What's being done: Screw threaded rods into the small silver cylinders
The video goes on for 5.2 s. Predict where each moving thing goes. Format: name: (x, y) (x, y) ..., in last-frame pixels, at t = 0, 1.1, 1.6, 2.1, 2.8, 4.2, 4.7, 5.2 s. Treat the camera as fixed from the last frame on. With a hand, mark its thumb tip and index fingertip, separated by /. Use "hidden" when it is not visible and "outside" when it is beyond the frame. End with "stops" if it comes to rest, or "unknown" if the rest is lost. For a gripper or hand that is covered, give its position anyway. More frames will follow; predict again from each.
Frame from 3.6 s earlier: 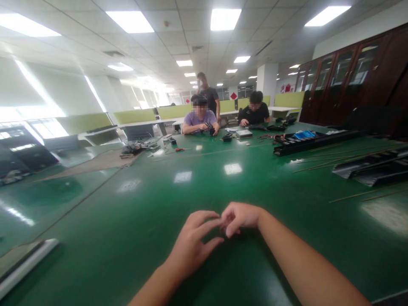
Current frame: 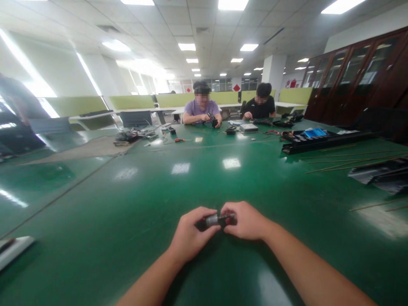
right hand: (227, 231)/(222, 220) (224, 224)/(222, 221) stops

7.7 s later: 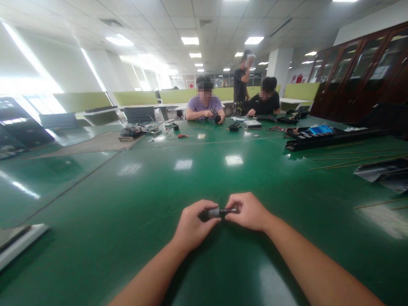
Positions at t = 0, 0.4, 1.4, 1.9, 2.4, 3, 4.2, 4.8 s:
right hand: (228, 217)/(228, 213) (227, 215)/(228, 213) (226, 213)/(223, 210) (228, 212)/(224, 209) (228, 211)/(225, 208) (229, 210)/(225, 207) (231, 208)/(228, 205) (232, 208)/(229, 205)

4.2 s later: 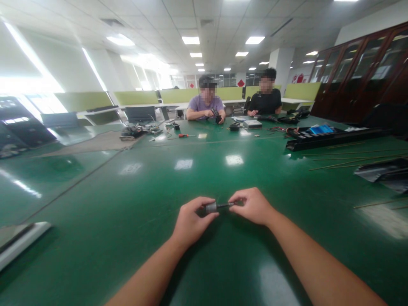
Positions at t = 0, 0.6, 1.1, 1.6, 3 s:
small silver cylinder with threaded rod: (212, 207) (212, 208) (211, 207) (195, 193) outside
left hand: (216, 213)/(215, 203) (216, 213)/(215, 203) (216, 213)/(215, 203) (200, 193)/(197, 188) (137, 256)/(123, 235)
right hand: (232, 207)/(228, 204) (232, 207)/(229, 205) (233, 207)/(229, 204) (235, 207)/(232, 203) (224, 219)/(223, 220)

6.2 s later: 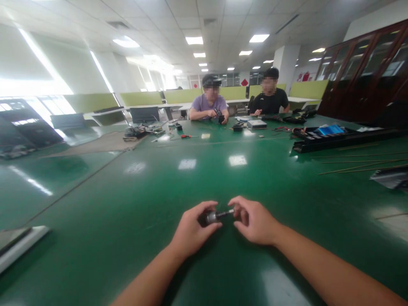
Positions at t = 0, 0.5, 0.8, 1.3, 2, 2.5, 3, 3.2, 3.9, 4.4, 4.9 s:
small silver cylinder with threaded rod: (212, 217) (216, 222) stops
left hand: (218, 225)/(218, 208) (221, 228)/(222, 218) (223, 229)/(222, 219) (223, 229)/(223, 221) (224, 230)/(223, 220) (221, 229)/(220, 223) stops
right hand: (238, 224)/(229, 208) (236, 230)/(228, 218) (233, 232)/(228, 223) (230, 230)/(227, 225) (229, 228)/(226, 225) (229, 228)/(228, 226) stops

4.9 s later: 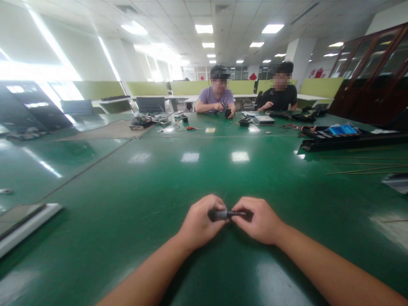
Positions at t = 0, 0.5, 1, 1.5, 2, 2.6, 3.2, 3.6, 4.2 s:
small silver cylinder with threaded rod: (222, 214) (222, 214) (221, 214) (221, 213) (220, 213) (220, 211) (219, 210) (218, 210) (215, 206)
left hand: (225, 219)/(223, 215) (225, 219)/(223, 215) (224, 218)/(222, 214) (224, 218)/(222, 213) (224, 217)/(222, 212) (224, 216)/(221, 212) (223, 216)/(220, 211) (223, 215)/(220, 209) (221, 211)/(216, 205)
right hand: (236, 218)/(234, 218) (236, 218)/(234, 217) (236, 218)/(235, 217) (236, 217)/(236, 216) (239, 216)/(239, 216) (240, 214)/(240, 214) stops

